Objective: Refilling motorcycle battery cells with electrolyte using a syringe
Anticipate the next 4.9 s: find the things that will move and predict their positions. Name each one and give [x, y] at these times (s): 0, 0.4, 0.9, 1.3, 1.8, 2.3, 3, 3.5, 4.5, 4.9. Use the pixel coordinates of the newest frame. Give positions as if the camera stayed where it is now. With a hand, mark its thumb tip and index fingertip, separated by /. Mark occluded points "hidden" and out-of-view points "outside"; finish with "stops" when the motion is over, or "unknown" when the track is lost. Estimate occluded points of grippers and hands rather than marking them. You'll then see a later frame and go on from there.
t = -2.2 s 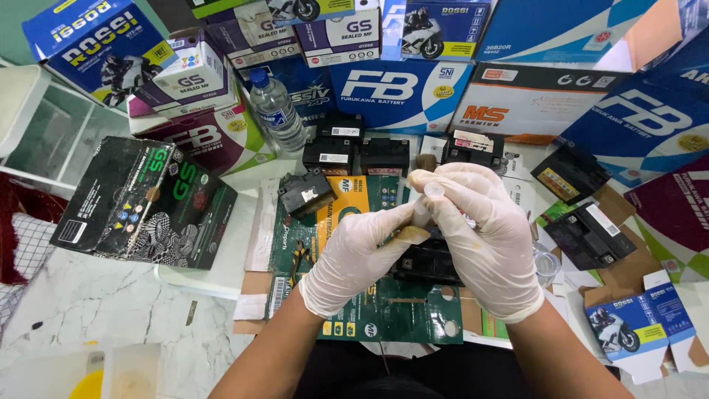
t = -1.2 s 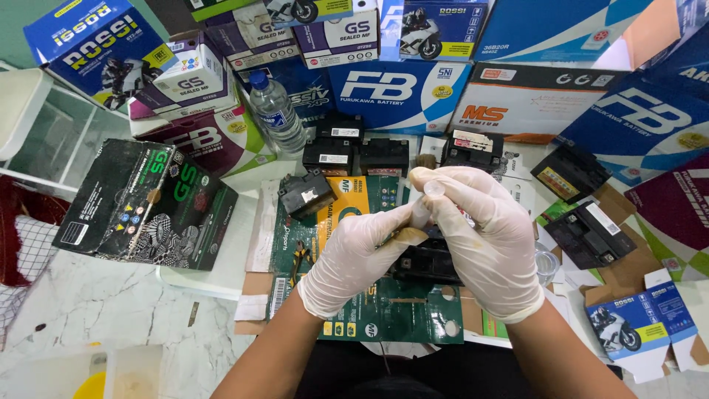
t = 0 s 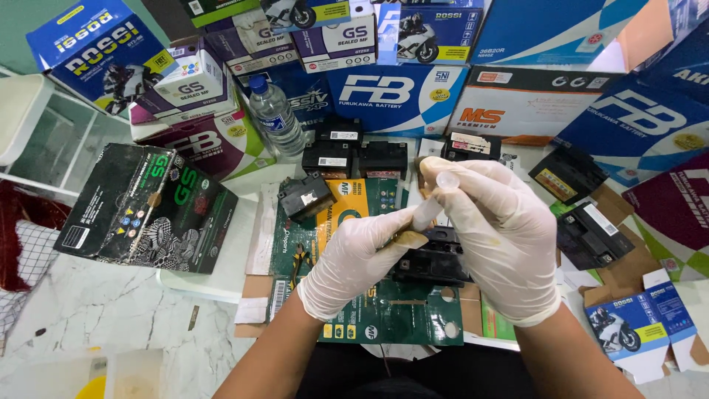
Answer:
clear plastic syringe: [432, 204] [456, 212] [411, 316] [386, 345] [360, 333] [359, 316] [357, 310] [405, 304] [441, 213] [426, 212]
left hand: [420, 245]/[424, 214] [417, 249]/[424, 204] [362, 315]/[401, 291] [352, 309]/[370, 312] [342, 298]/[357, 307] [342, 292]/[358, 300] [338, 289]/[360, 296] [368, 328]/[394, 337] [389, 244]/[396, 215] [420, 241]/[427, 215]
right hand: [439, 194]/[436, 170] [490, 194]/[489, 163] [487, 354]/[471, 328] [409, 342]/[405, 346] [378, 392]/[361, 319] [373, 365]/[368, 315] [370, 350]/[365, 301] [424, 329]/[424, 315] [436, 229]/[443, 188] [427, 223]/[419, 188]

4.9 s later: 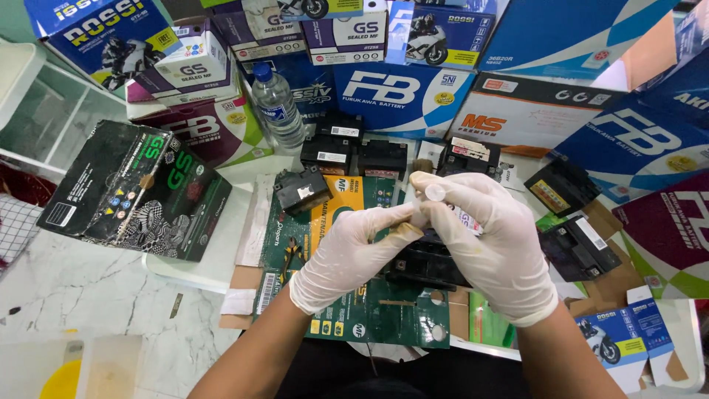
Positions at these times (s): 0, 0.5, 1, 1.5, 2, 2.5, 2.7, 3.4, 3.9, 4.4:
right hand: [427, 218]/[421, 183] [426, 207]/[417, 179] [426, 206]/[416, 181] [427, 204]/[418, 178] [429, 198]/[422, 174] [431, 196]/[425, 174] [433, 196]/[425, 172] [435, 195]/[427, 172] [437, 189]/[430, 166] [442, 183]/[439, 156]

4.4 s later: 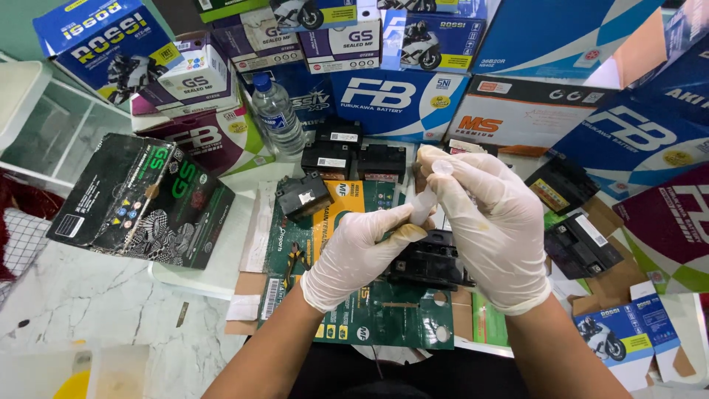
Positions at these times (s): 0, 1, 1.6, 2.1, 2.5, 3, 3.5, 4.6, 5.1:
clear plastic syringe: [427, 197] [411, 183] [354, 352] [362, 369] [353, 335] [334, 322] [337, 314] [361, 297] [476, 257]
left hand: [420, 237]/[426, 211] [411, 235]/[420, 206] [356, 332]/[346, 294] [344, 323]/[341, 298] [318, 349]/[314, 299] [356, 377]/[317, 291] [352, 349]/[327, 296] [332, 336]/[321, 288] [353, 290]/[351, 250]
right hand: [433, 183]/[429, 156] [456, 230]/[499, 137] [360, 298]/[333, 331] [355, 314]/[341, 342] [349, 332]/[339, 326] [337, 375]/[326, 298] [344, 351]/[335, 301] [377, 330]/[376, 290] [530, 254]/[508, 221]

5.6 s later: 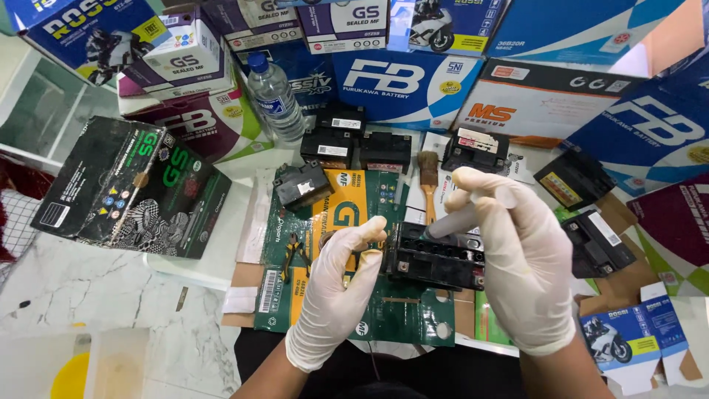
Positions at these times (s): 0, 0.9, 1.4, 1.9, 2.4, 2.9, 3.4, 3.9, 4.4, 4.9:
clear plastic syringe: [463, 217] [430, 208] [429, 210] [429, 208] [432, 204] [435, 201] [440, 199] [444, 197] [486, 228] [373, 316]
left hand: [378, 260]/[381, 223] [421, 245]/[422, 213] [420, 242]/[423, 215] [423, 240]/[427, 211] [426, 240]/[429, 213] [428, 240]/[430, 214] [428, 241]/[433, 214] [429, 240]/[435, 214] [385, 290]/[399, 254] [354, 307]/[384, 295]
right hand: [483, 205]/[465, 180] [430, 215]/[422, 183] [428, 214]/[416, 182] [435, 205]/[419, 178] [441, 197]/[427, 171] [448, 190]/[433, 161] [453, 186]/[442, 156] [461, 185]/[454, 151] [547, 214]/[548, 176] [392, 373]/[399, 360]

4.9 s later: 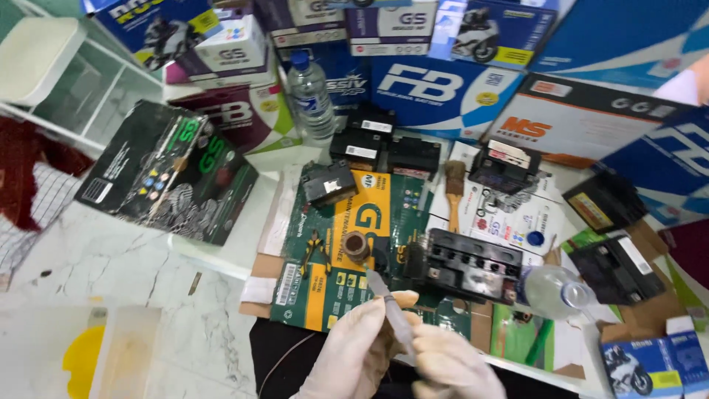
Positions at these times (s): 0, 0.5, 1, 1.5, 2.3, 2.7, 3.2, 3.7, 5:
clear plastic syringe: [397, 318] [370, 325] [371, 315] [370, 307] [382, 295] [475, 303] [546, 235] [512, 221] [472, 217]
left hand: [379, 308]/[408, 299] [356, 298]/[372, 305] [357, 291]/[377, 301] [357, 288]/[378, 300] [373, 306]/[386, 317] [399, 310]/[409, 310] [409, 238]/[426, 225] [424, 233]/[435, 213] [469, 242]/[477, 227]
right hand: [412, 377]/[420, 364] [374, 380]/[372, 303] [377, 376]/[371, 309] [373, 344]/[375, 307] [381, 349]/[385, 326] [481, 334]/[499, 314] [547, 244]/[556, 209] [520, 226]/[523, 195] [479, 230]/[478, 206]

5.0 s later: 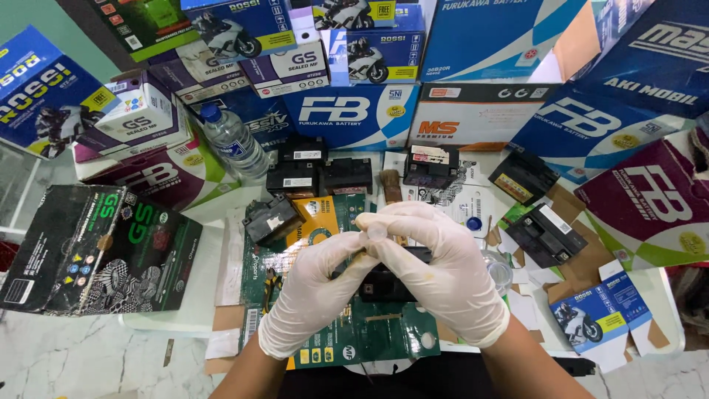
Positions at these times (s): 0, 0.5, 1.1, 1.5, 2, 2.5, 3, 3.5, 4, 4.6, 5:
clear plastic syringe: [371, 239] [364, 242] [366, 241] [372, 237] [376, 238] [377, 235] [375, 236] [376, 234] [375, 233] [374, 229] [379, 226]
right hand: [375, 252]/[368, 229] [368, 249]/[360, 227] [371, 252]/[357, 224] [376, 250]/[360, 220] [377, 251]/[369, 229] [378, 244]/[368, 226] [377, 244]/[362, 222] [378, 239]/[359, 218] [380, 235]/[362, 216] [376, 234]/[360, 205] [385, 227]/[370, 192]

